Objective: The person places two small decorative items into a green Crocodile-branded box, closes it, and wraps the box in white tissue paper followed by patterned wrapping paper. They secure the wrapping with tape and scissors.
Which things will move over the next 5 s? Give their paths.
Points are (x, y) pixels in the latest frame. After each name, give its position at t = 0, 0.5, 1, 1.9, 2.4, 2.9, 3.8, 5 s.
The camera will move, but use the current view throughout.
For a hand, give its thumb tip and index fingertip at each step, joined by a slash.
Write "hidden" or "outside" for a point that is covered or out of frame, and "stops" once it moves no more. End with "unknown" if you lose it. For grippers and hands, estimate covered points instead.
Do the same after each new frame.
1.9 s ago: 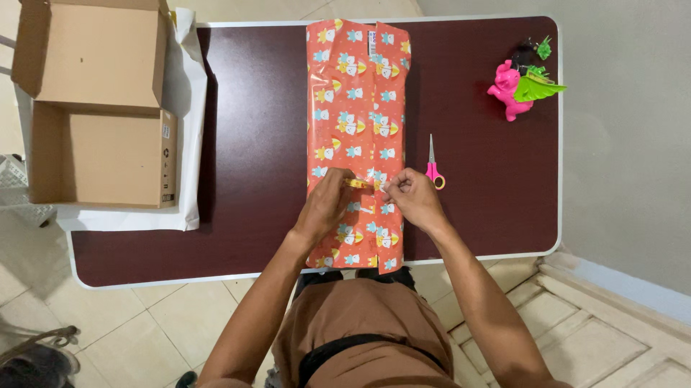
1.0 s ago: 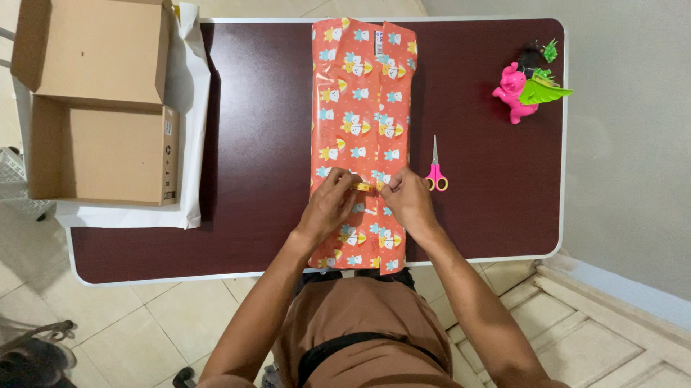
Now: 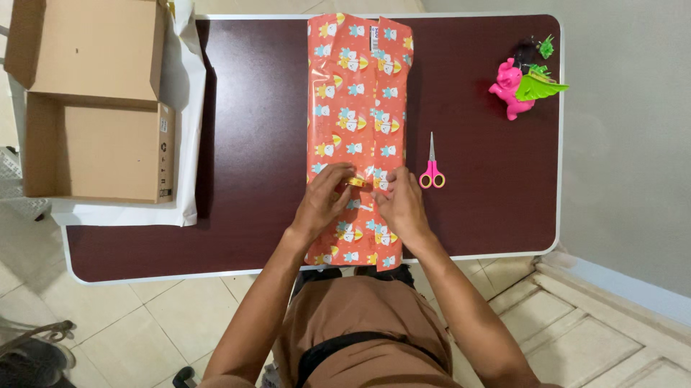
pink-handled scissors: (432, 165) (432, 165) (432, 165) (432, 165) (432, 165) (432, 165) (437, 173) (373, 227)
right hand: (373, 192)/(390, 177) (365, 194)/(383, 177) (371, 187)/(383, 178) (368, 182)/(390, 178) (366, 182)/(389, 177) (393, 164)/(398, 172) (425, 183)/(436, 182) (381, 246)/(364, 241)

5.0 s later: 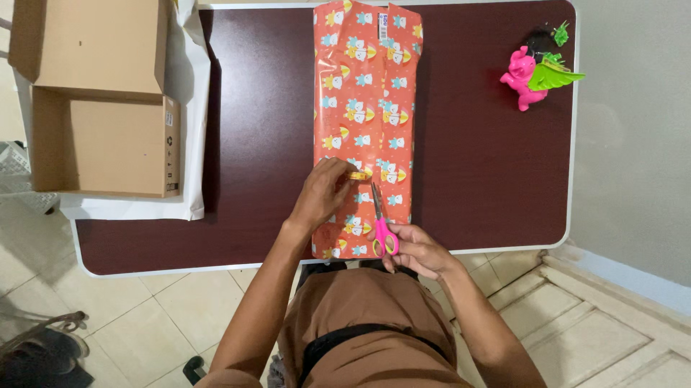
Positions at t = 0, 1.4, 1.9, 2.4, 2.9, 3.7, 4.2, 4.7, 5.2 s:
small yellow tape roll: (357, 176) (357, 177) (358, 175) (353, 173) (344, 168) (371, 174) (376, 182) (379, 198) (397, 204)
pink-handled scissors: (381, 223) (374, 214) (372, 213) (373, 212) (398, 203) (427, 196) (448, 191) stops
left hand: (353, 181)/(352, 172) (350, 181)/(349, 172) (349, 181)/(356, 170) (348, 180)/(349, 168) (340, 172)/(343, 164) (363, 180)/(367, 167) (367, 187)/(373, 172) (376, 212)/(379, 193) (366, 221)/(357, 201)
right hand: (389, 242)/(371, 237) (374, 231)/(362, 226) (372, 229)/(359, 226) (375, 228)/(360, 224) (400, 224)/(388, 209) (418, 174)/(415, 161) (392, 186)/(389, 176) (391, 196)/(390, 194) (410, 202)/(410, 199)

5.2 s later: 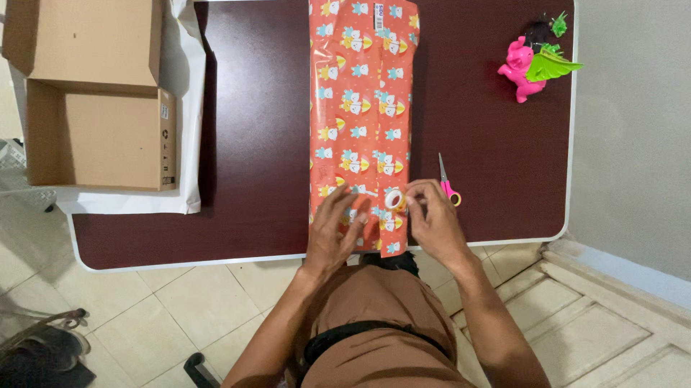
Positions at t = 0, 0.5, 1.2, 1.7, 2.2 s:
small yellow tape roll: (395, 199) (450, 174) (433, 161) stops
left hand: (364, 218)/(355, 197) (312, 211)/(309, 197) (326, 192)/(322, 181) (325, 192)/(321, 182) (315, 175)/(308, 163)
right hand: (409, 197)/(408, 195) (461, 174)/(462, 172) (437, 158)/(441, 152) (436, 162)/(439, 142) (437, 149)/(444, 131)

